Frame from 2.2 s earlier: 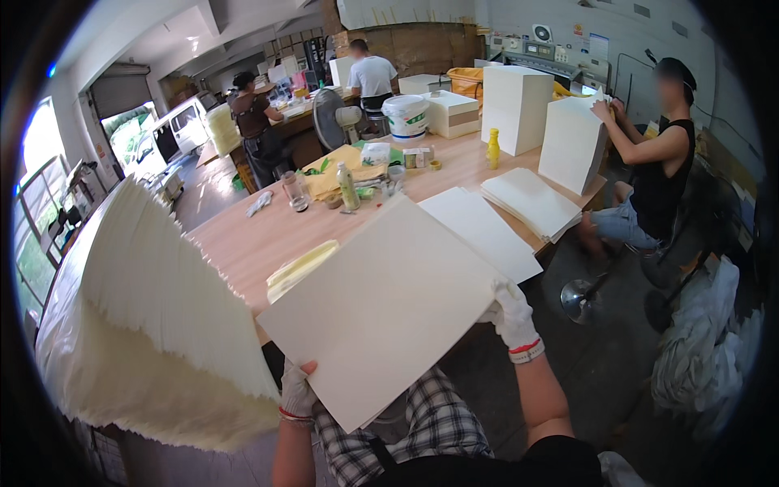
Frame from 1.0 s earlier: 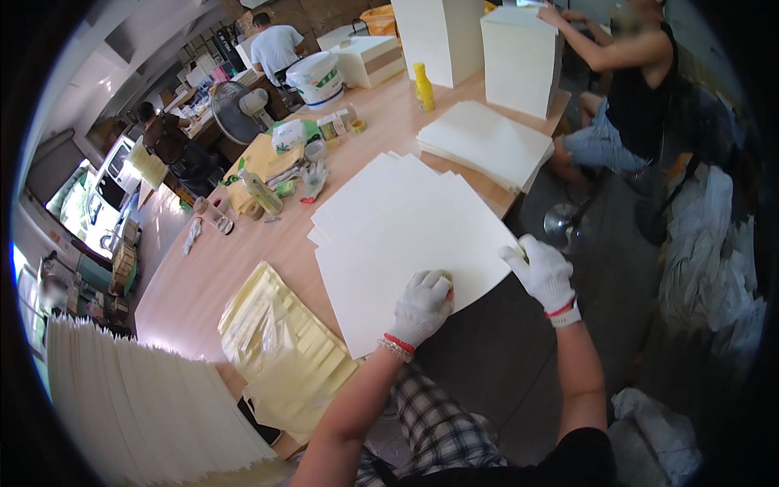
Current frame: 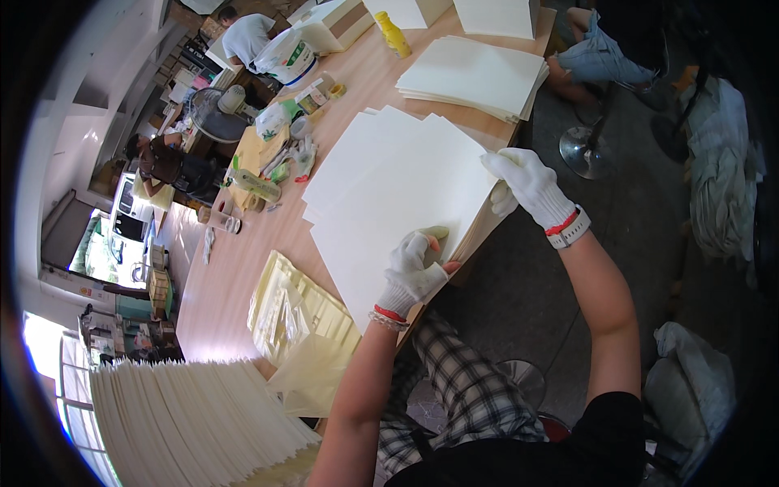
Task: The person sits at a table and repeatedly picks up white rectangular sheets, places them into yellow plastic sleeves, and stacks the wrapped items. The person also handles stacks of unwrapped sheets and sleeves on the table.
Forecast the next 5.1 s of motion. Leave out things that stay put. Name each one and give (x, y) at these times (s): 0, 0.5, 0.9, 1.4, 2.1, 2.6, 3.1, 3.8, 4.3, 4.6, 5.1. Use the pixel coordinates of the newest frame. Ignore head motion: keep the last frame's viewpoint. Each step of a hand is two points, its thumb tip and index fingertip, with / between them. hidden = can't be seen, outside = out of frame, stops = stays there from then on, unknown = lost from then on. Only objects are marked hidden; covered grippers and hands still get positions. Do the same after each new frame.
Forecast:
bunch of white sheets: (402, 217) (403, 217) (403, 217) (401, 221) (402, 217) (409, 220) (409, 218) (405, 218) (411, 216) (406, 207) (375, 172)
left hand: (451, 262)/(433, 244) (446, 262)/(436, 233) (451, 264)/(435, 232) (439, 255)/(433, 228) (449, 261)/(441, 234) (430, 264)/(444, 239) (447, 261)/(444, 242) (433, 252)/(439, 245) (461, 265)/(447, 225) (349, 260)/(325, 254) (300, 237)/(297, 223)
right hand: (488, 155)/(490, 177) (482, 151)/(480, 173) (489, 162)/(486, 161) (479, 166)/(487, 180) (488, 163)/(484, 169) (526, 180)/(538, 188) (503, 140)/(504, 155) (503, 144)/(494, 140) (497, 153)/(494, 159) (497, 160)/(490, 145) (482, 136)/(478, 119)

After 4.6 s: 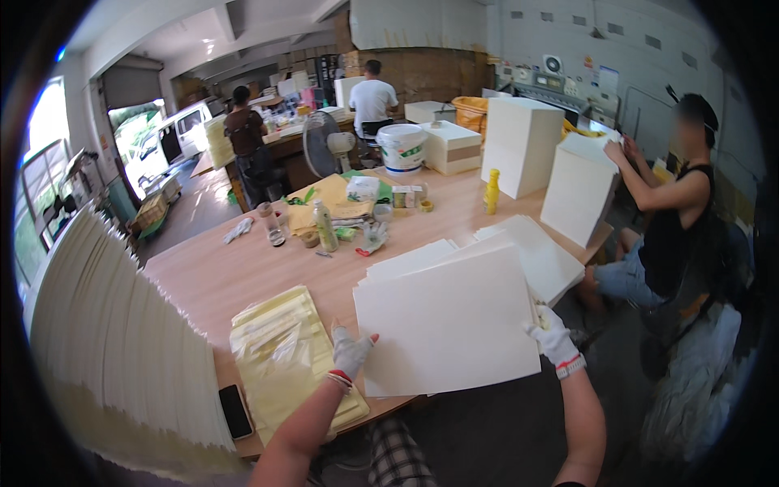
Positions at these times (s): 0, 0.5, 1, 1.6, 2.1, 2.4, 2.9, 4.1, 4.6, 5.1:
bunch of white sheets: (448, 324) (448, 288) (448, 282) (441, 280) (343, 363) (321, 416) (389, 406) (344, 448) (341, 458) (314, 425)
yellow plastic sleeve: (290, 359) (290, 359) (290, 359) (290, 359) (290, 359) (290, 359) (303, 367) (345, 368) (362, 450) (347, 410)
left hand: (376, 335)/(359, 318) (368, 294)/(368, 283) (377, 296)/(365, 276) (351, 301)/(351, 282) (342, 440)/(338, 417) (297, 465)/(292, 440) (334, 447)/(308, 419) (300, 445)/(293, 442) outside (309, 486)/(308, 486)
right hand: (527, 325)/(526, 313) (525, 304)/(528, 292) (519, 291)/(525, 274) (535, 289)/(539, 272) (437, 419)/(439, 396) (409, 412)/(395, 389) (398, 447)/(395, 437) (392, 419)/(387, 390) outside/(399, 468) (432, 464)/(430, 448)

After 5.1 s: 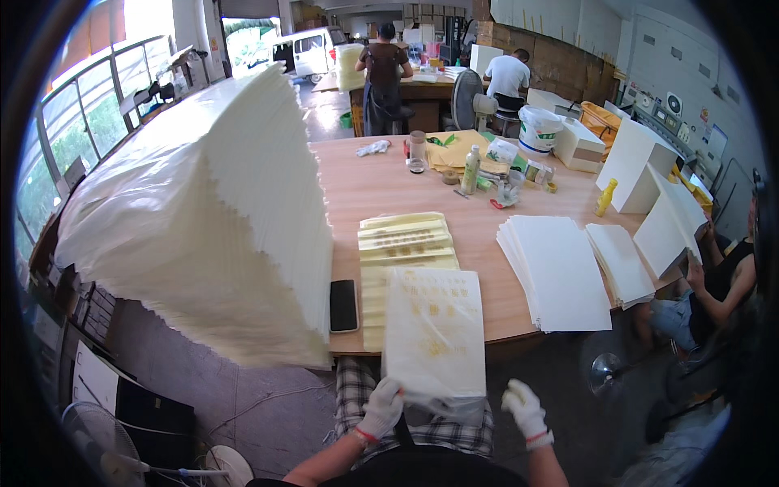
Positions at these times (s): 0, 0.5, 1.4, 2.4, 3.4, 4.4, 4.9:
bunch of white sheets: (435, 332) (258, 130) hidden hidden hidden hidden hidden
yellow plastic sleeve: (435, 337) (294, 130) hidden hidden hidden hidden hidden
bunch of white sheets: hidden hidden hidden hidden (560, 268) (563, 270) (526, 339)
yellow plastic sleeve: (408, 250) (408, 250) (415, 283) (415, 268) (418, 283) stops
left hand: (401, 394)/(401, 393) (87, 255)/(97, 252) (410, 347)/(408, 341) (428, 268)/(430, 260) (379, 378)/(380, 368) (448, 412)/(452, 405) (489, 374)/(481, 357)
right hand: (502, 401)/(503, 388) (416, 202)/(409, 168) (452, 359)/(443, 356) (413, 308)/(418, 297) (536, 329)/(542, 314) (552, 314)/(551, 303) (563, 349)/(567, 335)

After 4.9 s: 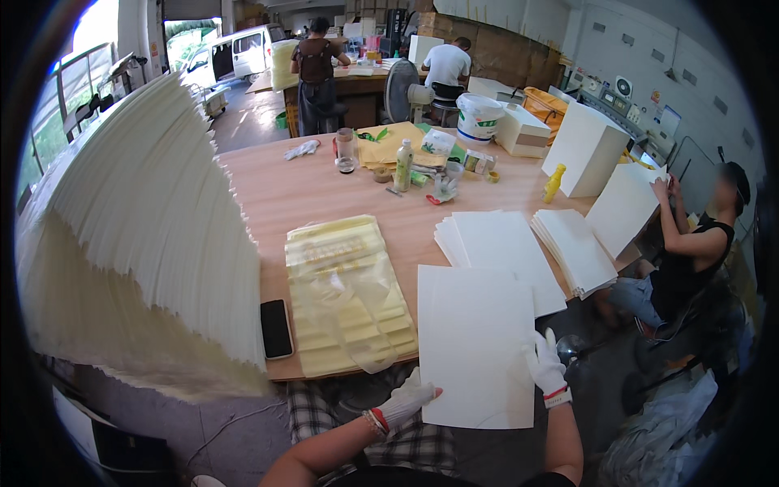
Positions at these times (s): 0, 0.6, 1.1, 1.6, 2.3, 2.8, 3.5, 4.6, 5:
bunch of white sheets: (476, 347) (474, 344) (453, 326) (377, 369) (374, 391) (366, 353) (49, 192) hidden hidden
yellow plastic sleeve: (349, 298) (349, 298) (347, 300) (356, 295) (375, 384) (369, 359) (93, 169) hidden hidden
yellow plastic sleeve: hidden hidden hidden hidden (320, 272) (320, 272) (320, 272) (342, 292) (342, 286)
left hand: (439, 388)/(430, 368) (444, 400)/(433, 377) (359, 327)/(341, 293) (399, 381)/(398, 355) (328, 445)/(322, 439) (327, 442)/(328, 440) unknown
right hand: (519, 354)/(523, 338) (509, 357)/(501, 350) (460, 391)/(461, 375) (424, 354)/(439, 340) (425, 428)/(425, 408) (448, 430)/(446, 412) (244, 197)/(233, 159) (428, 385)/(413, 388) (363, 335)/(355, 335)

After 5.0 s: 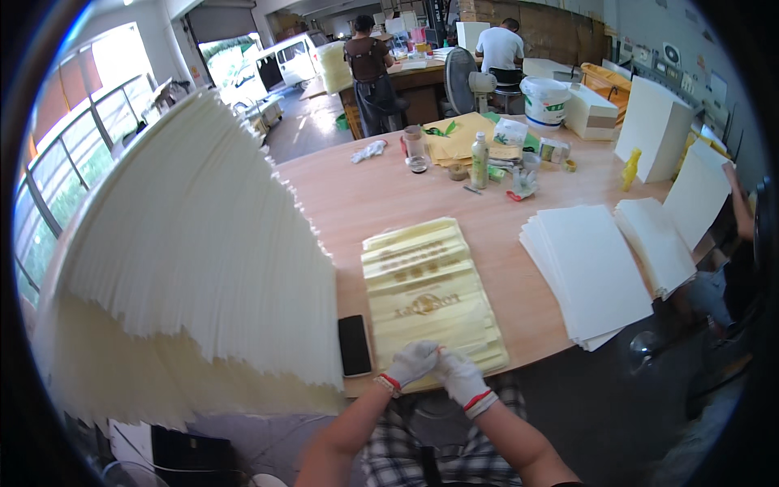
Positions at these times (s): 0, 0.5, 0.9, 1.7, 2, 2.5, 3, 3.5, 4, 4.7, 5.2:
bunch of white sheets: (593, 270) (593, 270) (593, 270) (552, 363) (544, 351) (473, 366) (461, 394) (455, 406) (461, 369) (61, 245) (50, 249)
yellow plastic sleeve: (430, 302) (434, 298) (432, 312) (432, 312) (432, 312) (429, 321) (446, 343) (455, 400) (461, 374) (59, 263) (49, 257)
left hand: (440, 346)/(434, 351) (446, 293)/(443, 274) (437, 342)/(429, 308) (506, 404)/(510, 376) (520, 435)/(525, 396) (509, 389)/(513, 372) (415, 387)/(415, 375) (410, 475)/(407, 463) (415, 454)/(417, 452) unknown
right hand: (450, 350)/(441, 349) (431, 326)/(431, 312) (554, 347)/(564, 322) (591, 382)/(590, 367) (526, 395)/(529, 378) (505, 405)/(507, 391) (506, 371)/(517, 347) (501, 453)/(507, 427) (532, 447)/(530, 431) (258, 229)/(239, 162) (156, 255)/(161, 227)

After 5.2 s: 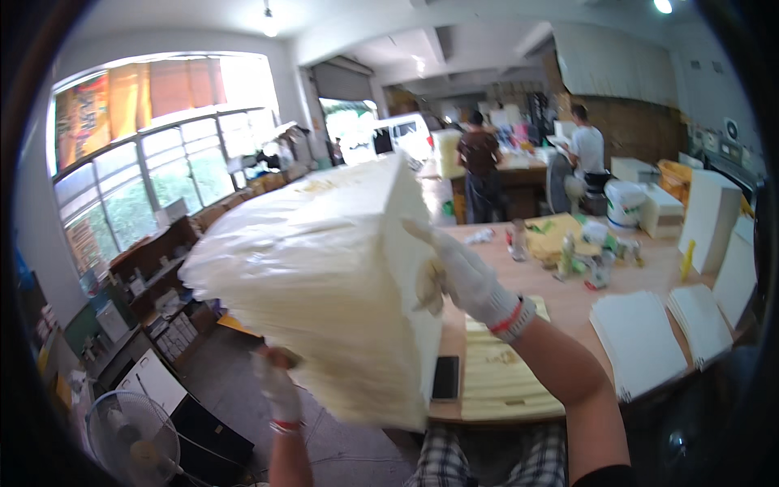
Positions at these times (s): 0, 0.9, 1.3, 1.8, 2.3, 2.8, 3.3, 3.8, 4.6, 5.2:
bunch of white sheets: (640, 341) (640, 341) (640, 341) (640, 341) (640, 341) (640, 341) (640, 337) (610, 399) (557, 411) (520, 429)
yellow plastic sleeve: (502, 363) (512, 356) (509, 362) (509, 360) (510, 360) (511, 357) (519, 356) (516, 361) (511, 361) (520, 361)
left hand: (280, 352)/(278, 348) (510, 403)/(504, 404) (501, 353)/(503, 358) (511, 360)/(510, 372) (503, 358)/(507, 363) (525, 353)/(523, 342) (523, 400)/(527, 382) (569, 438)/(576, 422) (538, 391)/(534, 374) (516, 405)/(519, 395)
right hand: (441, 233)/(407, 229) (523, 427)/(519, 423) (544, 396)/(547, 404) (546, 396)/(545, 400) (549, 406)/(560, 398) (506, 412)/(521, 394) (629, 397)/(642, 375) (602, 446)/(603, 436) (574, 454)/(576, 442) (563, 398)/(576, 384)

